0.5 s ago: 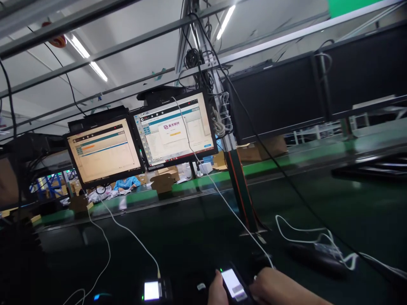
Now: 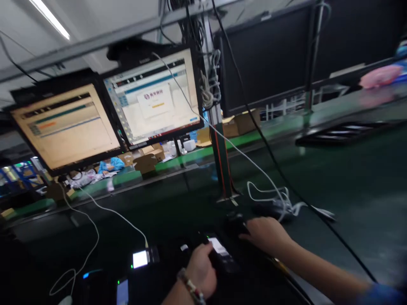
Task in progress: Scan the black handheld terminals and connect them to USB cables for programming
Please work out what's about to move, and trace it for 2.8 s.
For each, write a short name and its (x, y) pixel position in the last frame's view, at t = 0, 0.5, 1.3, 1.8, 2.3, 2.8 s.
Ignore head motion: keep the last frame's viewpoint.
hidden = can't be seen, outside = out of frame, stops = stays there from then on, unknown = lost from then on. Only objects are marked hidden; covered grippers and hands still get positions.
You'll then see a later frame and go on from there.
black handheld terminal: (186, 255) (195, 268) (179, 257) (177, 259) (183, 283) (175, 290)
black barcode scanner: (233, 220) (232, 215) (212, 239) (211, 237) (223, 235) (234, 232)
white USB cable: (219, 134) (219, 134) (219, 134) (219, 134) (219, 134) (195, 163)

